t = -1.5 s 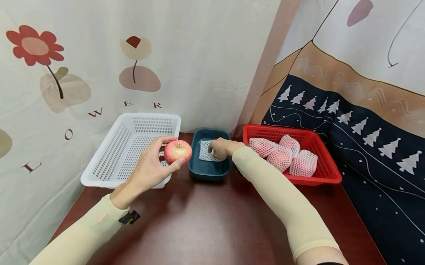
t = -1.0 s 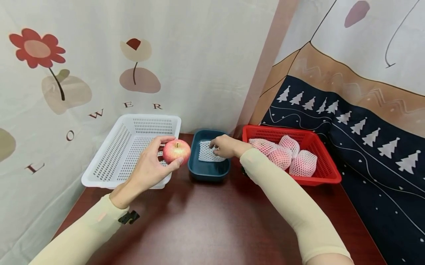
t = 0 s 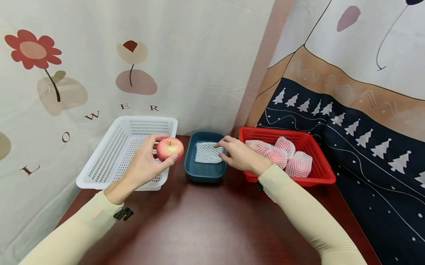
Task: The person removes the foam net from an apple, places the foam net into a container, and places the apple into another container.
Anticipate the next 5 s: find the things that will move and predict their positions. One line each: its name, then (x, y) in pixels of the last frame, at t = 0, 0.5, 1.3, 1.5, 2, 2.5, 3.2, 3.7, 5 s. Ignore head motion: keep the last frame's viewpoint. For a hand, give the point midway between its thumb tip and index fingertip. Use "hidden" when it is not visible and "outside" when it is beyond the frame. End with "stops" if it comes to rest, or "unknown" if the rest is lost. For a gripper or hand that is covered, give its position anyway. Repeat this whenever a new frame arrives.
red-yellow apple: (170, 150) (165, 147) (158, 141) (157, 140) (156, 137) (154, 134) (155, 131) (157, 130) (160, 139)
left hand: (166, 147) (161, 144) (154, 139) (153, 138) (152, 135) (149, 130) (149, 127) (151, 128) (154, 139)
right hand: (211, 153) (211, 158) (216, 161) (219, 160) (227, 160) (233, 160) (242, 159) (247, 157) (258, 156)

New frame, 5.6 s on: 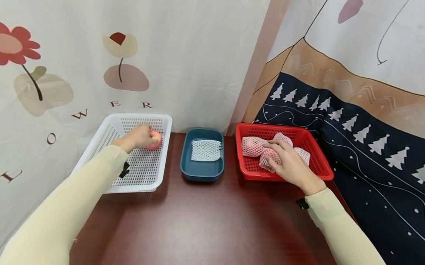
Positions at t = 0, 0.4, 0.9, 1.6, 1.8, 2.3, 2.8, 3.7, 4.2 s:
left hand: (146, 134) (143, 130) (145, 129) (146, 131) (149, 133) (160, 135) (167, 139) (190, 148) (202, 155)
right hand: (260, 152) (261, 150) (262, 148) (262, 143) (261, 141) (261, 138) (258, 138) (251, 138) (249, 140)

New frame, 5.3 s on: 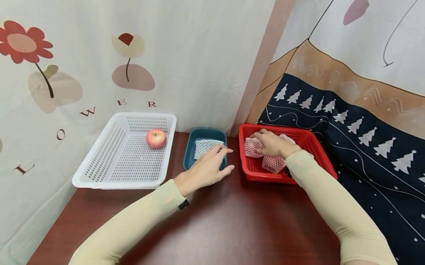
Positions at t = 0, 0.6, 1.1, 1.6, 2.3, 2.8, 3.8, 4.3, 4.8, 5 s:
left hand: (227, 160) (235, 161) (240, 160) stops

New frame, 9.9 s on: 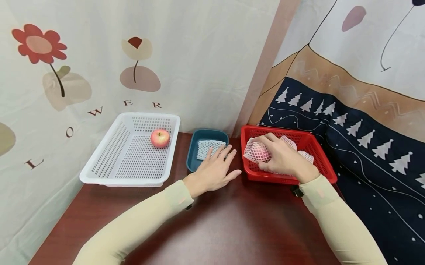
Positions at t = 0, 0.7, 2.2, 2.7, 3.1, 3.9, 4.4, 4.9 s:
apple in white foam net: (257, 152) (252, 155) (239, 167) (232, 174) (228, 180) (223, 187) (220, 190) (218, 194)
left hand: (232, 162) (222, 162) (207, 163) (202, 165) (199, 167) (198, 174) (196, 181) (196, 186)
right hand: (250, 153) (244, 156) (229, 169) (222, 176) (218, 180) (212, 187) (212, 189) (211, 194)

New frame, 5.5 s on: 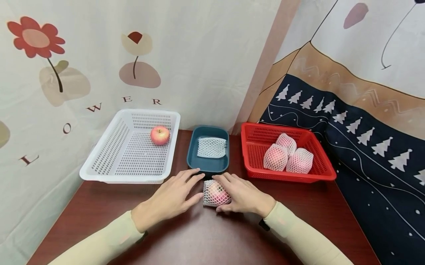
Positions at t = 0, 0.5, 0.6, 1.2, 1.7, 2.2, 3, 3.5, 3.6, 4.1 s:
apple in white foam net: (218, 193) (218, 193) (218, 193) (218, 193) (217, 191) (217, 186) (218, 180) (218, 181) stops
right hand: (209, 194) (212, 193) (212, 193) (210, 195) (211, 193) (211, 187) (210, 182) (208, 180) (207, 181) (208, 185)

